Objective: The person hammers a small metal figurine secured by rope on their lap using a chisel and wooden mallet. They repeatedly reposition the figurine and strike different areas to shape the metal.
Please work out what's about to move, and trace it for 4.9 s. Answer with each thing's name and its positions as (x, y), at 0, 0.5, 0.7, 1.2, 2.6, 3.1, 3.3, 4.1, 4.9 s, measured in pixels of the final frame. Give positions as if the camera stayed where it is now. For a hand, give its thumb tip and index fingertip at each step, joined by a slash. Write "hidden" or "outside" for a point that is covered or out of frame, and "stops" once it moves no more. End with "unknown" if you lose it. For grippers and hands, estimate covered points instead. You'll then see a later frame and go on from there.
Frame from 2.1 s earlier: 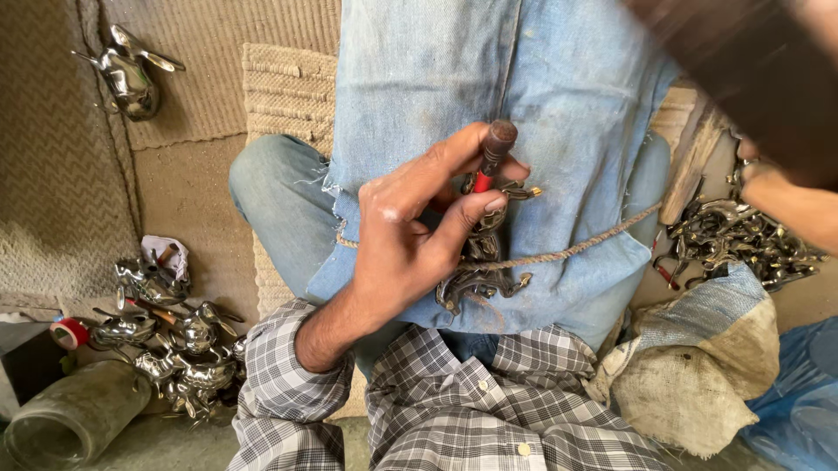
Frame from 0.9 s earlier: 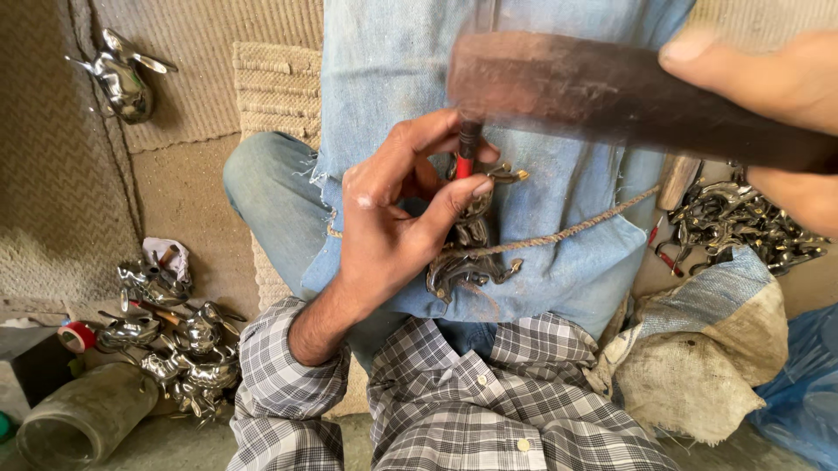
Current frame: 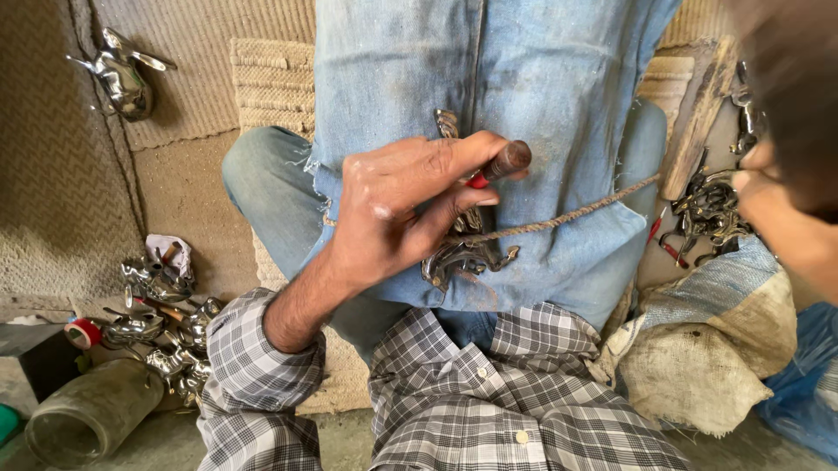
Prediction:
red-banded metal chisel: (483, 177) (507, 198) (511, 213) (520, 244) (473, 205) hidden hidden hidden (534, 210)
dark wooden mallet: (795, 92) (653, 187) (728, 218) (711, 298) (654, 179) (618, 173) (589, 183) (599, 197) (676, 194)
left hand: (483, 195)/(500, 139) (500, 214)/(539, 169) (487, 223)/(537, 193) (466, 228)/(546, 225) (475, 208)/(486, 188) (447, 211)/(452, 198) (435, 216)/(434, 193) (460, 218)/(455, 205) (520, 216)/(563, 187)
right hand: (743, 176)/(763, 161) (701, 248)/(745, 181) (694, 259)/(755, 227) (692, 268)/(727, 261) (722, 221)/(714, 174) (720, 215)/(695, 172) (721, 215)/(690, 175) (713, 228)/(691, 188) (677, 253)/(727, 198)

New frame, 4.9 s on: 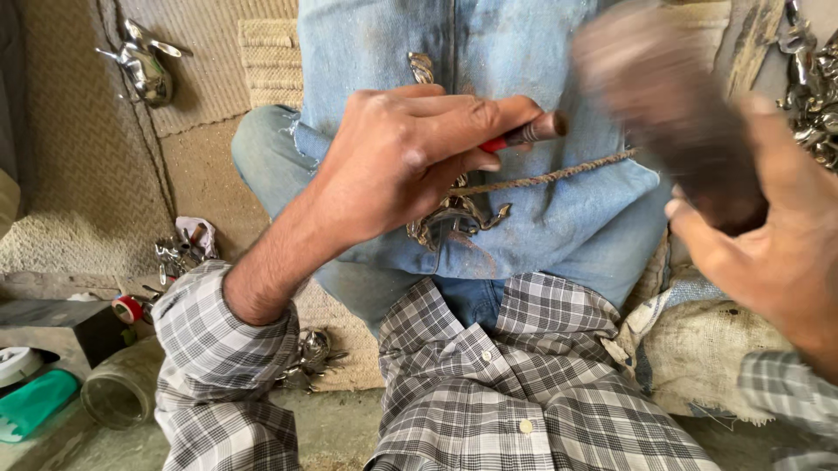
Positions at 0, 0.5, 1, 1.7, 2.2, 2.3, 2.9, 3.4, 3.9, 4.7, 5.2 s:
red-banded metal chisel: (500, 141) (507, 159) (511, 181) (451, 112) (450, 104) (449, 102) (421, 127) (414, 115) (412, 120) (422, 105) (433, 106)
dark wooden mallet: (674, 124) (779, 235) (699, 202) (698, 179) (785, 64) (811, 55) (557, 73) (556, 21) outside (562, 5) (569, 32)
left hand: (489, 153)/(525, 109) (475, 173)/(535, 125) (469, 177)/(548, 156) (463, 123)/(467, 64) (457, 119)/(458, 50) (457, 121)/(455, 56) (435, 129)/(409, 87) (436, 125)/(394, 83) (437, 134)/(387, 90) (442, 119)/(404, 70) (447, 120)/(420, 64)
right hand: (683, 198)/(726, 115) (686, 222)/(757, 214) (654, 227)/(702, 203) (679, 203)/(765, 180) (712, 153)/(742, 135) (702, 146)/(727, 143) (713, 77)/outside (736, 10)/outside (764, 37)/outside (732, 42)/outside (717, 42)/outside

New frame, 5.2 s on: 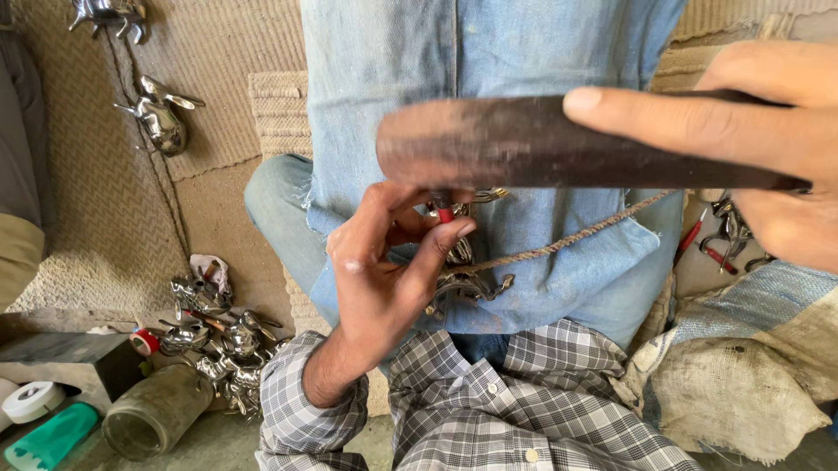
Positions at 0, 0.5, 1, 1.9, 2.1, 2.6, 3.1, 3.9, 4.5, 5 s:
red-banded metal chisel: (444, 211) (474, 210) (490, 218) (522, 291) (521, 293) (443, 191) (410, 191) (395, 195) (445, 177) (486, 200)
dark wooden mallet: (570, 144) (631, 119) (747, 125) (747, 353) (751, 372) (739, 317) (772, 233) (669, 33) (621, 102) (740, 122)
left hand: (457, 220)/(431, 177) (483, 227)/(481, 171) (483, 232)/(503, 180) (473, 276)/(567, 278) (480, 286)/(569, 295) (460, 208)/(461, 146) (442, 201)/(387, 153) (427, 203)/(359, 171) (460, 192)/(438, 121) (471, 214)/(512, 155)
right hand: (708, 159)/(615, 76) (716, 189)/(700, 140) (722, 225)/(743, 210) (652, 304)/(716, 302) (654, 308)/(696, 310) (638, 291)/(719, 268) (671, 277)/(710, 261) (705, 137)/(682, 29) (760, 166)/(701, 58) (712, 242)/(713, 206)

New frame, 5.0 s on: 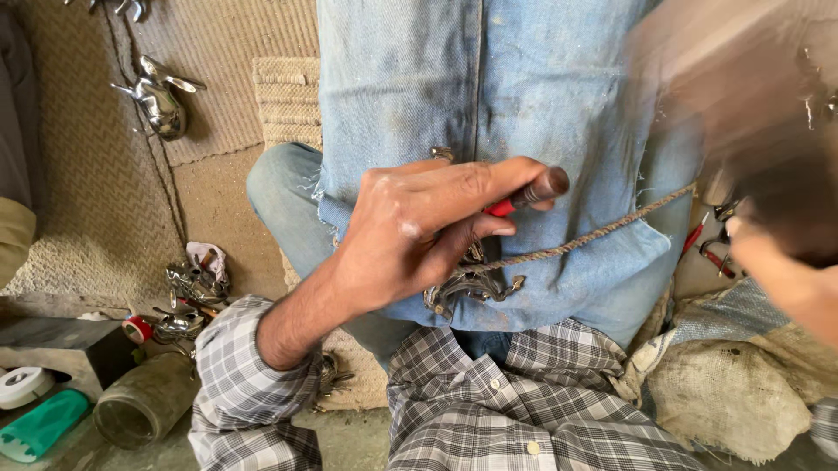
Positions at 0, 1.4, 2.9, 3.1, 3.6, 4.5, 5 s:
red-banded metal chisel: (507, 204) (553, 219) (541, 199) (521, 183) (507, 182) (447, 198) (476, 180)
dark wooden mallet: (757, 131) (690, 270) (680, 188) (776, 207) (719, 128) (767, 74) (631, 88)
left hand: (489, 216)/(538, 161) (531, 235)/(608, 197) (517, 220)/(578, 160) (515, 205)/(549, 141) (505, 199)/(530, 134) (472, 204)/(429, 172) (491, 197)/(473, 134)
right hand: (722, 248)/(725, 213) (640, 287)/(729, 267) (672, 269)/(734, 196) (697, 244)/(728, 239) (693, 216)/(714, 193) (734, 137)/(680, 74) (751, 132)/(681, 69)

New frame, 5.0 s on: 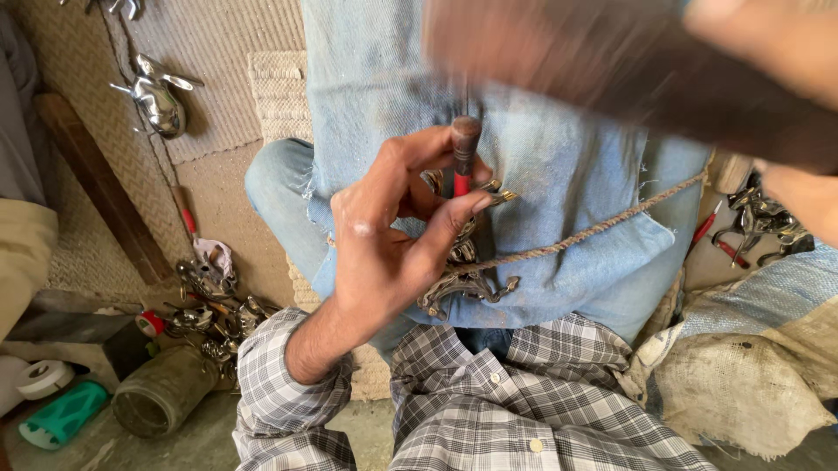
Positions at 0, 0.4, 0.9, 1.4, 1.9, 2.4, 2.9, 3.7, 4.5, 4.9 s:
red-banded metal chisel: (462, 177) (491, 188) (516, 204) (534, 222) (545, 253) (544, 270) (539, 284) (545, 238) (545, 285) (544, 271)
dark wooden mallet: (635, 72) (698, 78) (659, 166) (741, 186) (672, 242) (687, 284) (735, 339) (736, 369) (707, 356) (689, 321)
left hand: (479, 194)/(457, 127) (498, 202)/(493, 141) (505, 215)/(553, 162) (527, 238)/(575, 191) (526, 265)/(596, 240) (513, 270)/(598, 263) (510, 286)/(591, 286) (536, 260)/(596, 228) (526, 295)/(593, 293) (529, 280)/(590, 271)
right hand: (767, 117)/(689, 50) (756, 176)/(705, 87) (714, 245)/(767, 138) (663, 277)/(720, 202) (637, 300)/(724, 251) (609, 310)/(727, 295) (610, 304)/(697, 307) (618, 300)/(665, 299) (595, 331)/(707, 325) (594, 322)/(708, 323)

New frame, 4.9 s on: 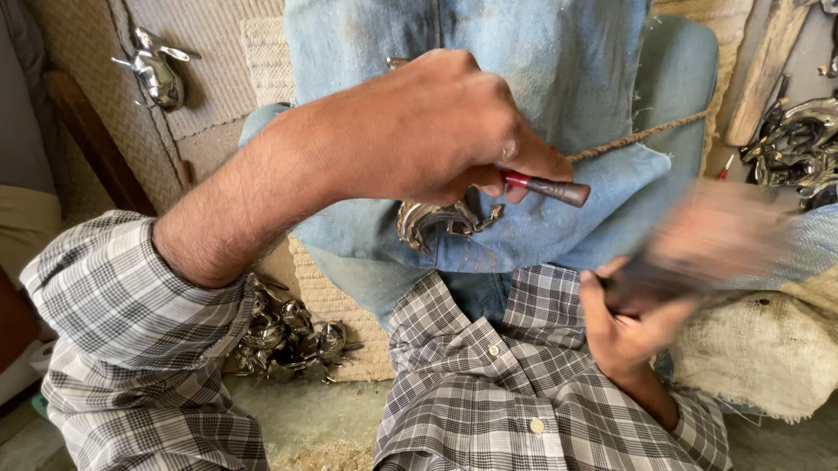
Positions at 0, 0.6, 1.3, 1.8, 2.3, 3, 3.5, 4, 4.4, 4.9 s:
red-banded metal chisel: (525, 181) (521, 177) (436, 136) (439, 150) (462, 154) (483, 149) (506, 129) (511, 160) (524, 123) (526, 168)
dark wooden mallet: (694, 249) (629, 204) (756, 133) (811, 141) (618, 133) (646, 139) (726, 119) (714, 199) (685, 188) (669, 208)
left hand: (509, 193)/(574, 175) (500, 168)/(580, 162) (446, 139)/(425, 100) (448, 146)/(436, 124) (464, 152)/(471, 123) (476, 156)/(503, 113) (501, 153)/(552, 91) (498, 180)/(558, 147) (519, 163)/(580, 99) (506, 189)/(598, 161)
right hand: (592, 264)/(714, 244) (602, 264)/(715, 248) (677, 213)/(809, 159) (713, 210)/(721, 209) (697, 205)/(714, 170) (707, 204)/(748, 144) (649, 222)/(725, 141) (635, 241)/(732, 197) (615, 242)/(701, 182) (603, 253)/(672, 211)

